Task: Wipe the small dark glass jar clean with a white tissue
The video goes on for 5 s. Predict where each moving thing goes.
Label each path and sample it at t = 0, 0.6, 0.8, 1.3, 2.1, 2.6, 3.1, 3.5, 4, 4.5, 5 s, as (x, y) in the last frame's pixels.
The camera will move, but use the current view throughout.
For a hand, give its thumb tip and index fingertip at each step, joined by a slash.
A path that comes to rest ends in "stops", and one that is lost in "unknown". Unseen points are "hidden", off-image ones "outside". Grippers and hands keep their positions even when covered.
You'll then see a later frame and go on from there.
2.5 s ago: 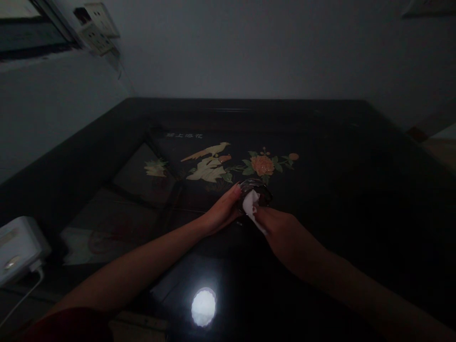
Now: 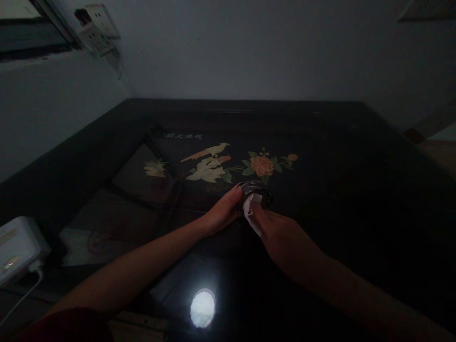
small dark glass jar: (255, 194) (254, 193) (254, 193) (255, 194) (254, 194) (249, 199) (249, 200) (246, 194) (250, 188) (253, 192) (254, 192)
white tissue: (252, 210) (254, 218) (255, 217) (252, 209) (255, 220) (260, 217) (262, 211) (259, 208) (252, 211) (251, 219) (253, 207)
left hand: (242, 188)/(256, 187) (243, 188)/(258, 187) (244, 188)/(257, 187) (243, 192)/(256, 186) (243, 189)/(257, 182) (256, 233)/(254, 177) (258, 223)/(259, 205) (245, 201)/(258, 198) (240, 186)/(257, 185) (242, 187)/(260, 188) (243, 192)/(255, 183)
right hand: (258, 221)/(242, 214) (256, 220)/(248, 219) (258, 218)/(250, 213) (254, 220)/(245, 222) (259, 221)/(247, 214) (269, 217)/(250, 217) (271, 216)/(253, 219) (268, 213)/(246, 209) (259, 217)/(245, 207) (258, 222)/(245, 214) (258, 217)/(242, 214)

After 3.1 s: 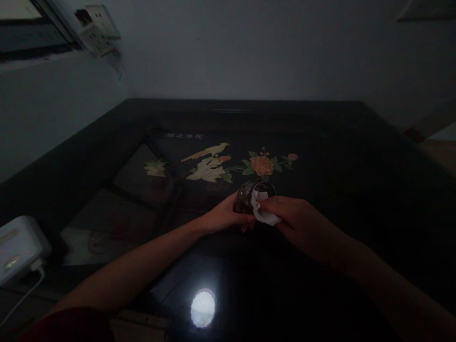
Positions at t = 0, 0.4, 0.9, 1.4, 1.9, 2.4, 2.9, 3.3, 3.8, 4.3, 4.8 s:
small dark glass jar: (249, 199) (246, 193) (251, 187) (254, 190) stops
white tissue: (262, 209) (259, 207) (253, 209) (252, 217) (254, 206) (256, 217) (250, 214) (256, 207) (255, 214) (254, 213) (255, 207)
left hand: (258, 221)/(259, 203) (245, 200)/(258, 196) (240, 184)/(258, 183) (243, 185)/(261, 187) (243, 190)/(255, 181) (244, 190)/(258, 187) (242, 186)/(257, 186) stops
right hand: (272, 214)/(253, 217) (268, 212)/(246, 208) (259, 215)/(245, 206) (259, 220)/(246, 212) (258, 215)/(243, 212) (260, 217)/(251, 213) (260, 219)/(243, 211) (256, 211)/(241, 209) (262, 218)/(248, 211) (263, 218)/(245, 214) (259, 216)/(243, 218)

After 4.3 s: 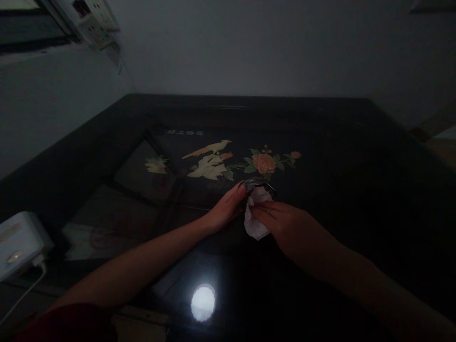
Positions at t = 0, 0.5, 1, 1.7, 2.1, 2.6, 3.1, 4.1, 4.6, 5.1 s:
left hand: (245, 187)/(259, 184) (246, 188)/(258, 182) (246, 185)/(262, 187) (250, 196)/(262, 181) (262, 212)/(264, 179) (251, 202)/(261, 190) (256, 208)/(265, 181) (251, 200)/(261, 190) stops
right hand: (265, 218)/(247, 213) (261, 215)/(245, 217) (263, 221)/(251, 212) (266, 218)/(250, 213) (271, 218)/(255, 220) (266, 219)/(257, 217) (267, 212)/(251, 211) (267, 218)/(249, 214) (267, 219)/(248, 217) (265, 216)/(254, 211)

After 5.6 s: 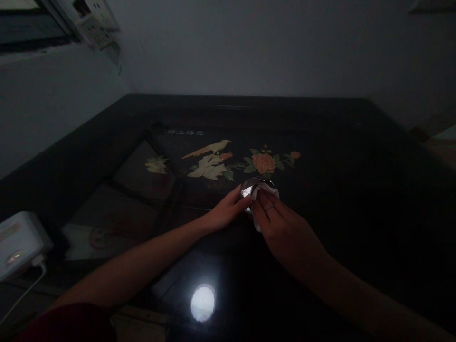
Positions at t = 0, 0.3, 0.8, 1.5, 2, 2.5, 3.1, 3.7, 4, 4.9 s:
left hand: (251, 198)/(259, 186) (246, 193)/(258, 186) (245, 189)/(257, 186) (246, 189)/(258, 186) (246, 191)/(257, 191) stops
right hand: (263, 214)/(252, 198) (259, 215)/(245, 196) (247, 223)/(244, 199) (255, 216)/(244, 202) (261, 217)/(246, 206) (260, 214)/(247, 205) (259, 215)/(246, 202) (262, 215)/(251, 206) (262, 215)/(247, 207) (263, 216)/(246, 208)

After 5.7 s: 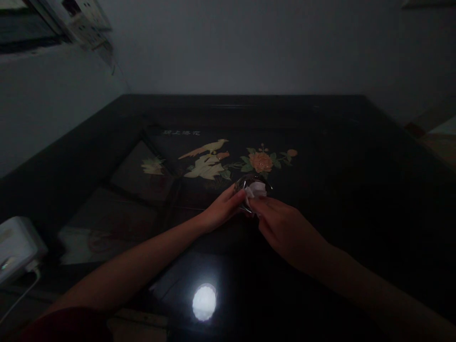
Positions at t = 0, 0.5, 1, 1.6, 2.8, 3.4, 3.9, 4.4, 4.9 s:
right hand: (261, 215)/(244, 208) (256, 211)/(245, 196) (261, 213)/(242, 206) (258, 211)/(248, 201) (261, 214)/(244, 209) (258, 211)/(250, 197) (259, 212)/(243, 202) (259, 211)/(250, 199) (257, 210)/(244, 197)

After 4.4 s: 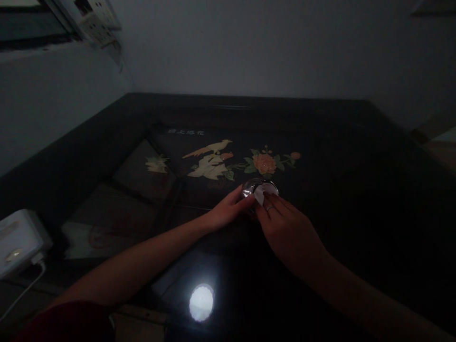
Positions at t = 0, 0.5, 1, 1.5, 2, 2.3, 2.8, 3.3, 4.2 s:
small dark glass jar: (256, 190) (256, 190) (255, 190) (255, 191) (255, 190) (255, 190) (253, 190) (249, 188) (244, 193)
white tissue: (264, 192) (262, 191) (263, 192) (262, 192) (262, 192) (261, 191) (261, 192) (275, 187) hidden
left hand: (253, 198)/(260, 187) (252, 196)/(259, 188) (252, 195)/(260, 188) (253, 198)/(260, 186) (251, 194)/(259, 188) (252, 196)/(259, 186) (252, 194)/(258, 185) (248, 188)/(257, 182) (223, 179)/(257, 188)
right hand: (263, 212)/(254, 200) (261, 212)/(248, 198) (264, 214)/(252, 205) (259, 211)/(251, 195) (266, 212)/(248, 204) (261, 210)/(249, 196) (264, 212)/(249, 205) (283, 183)/(276, 179) unknown

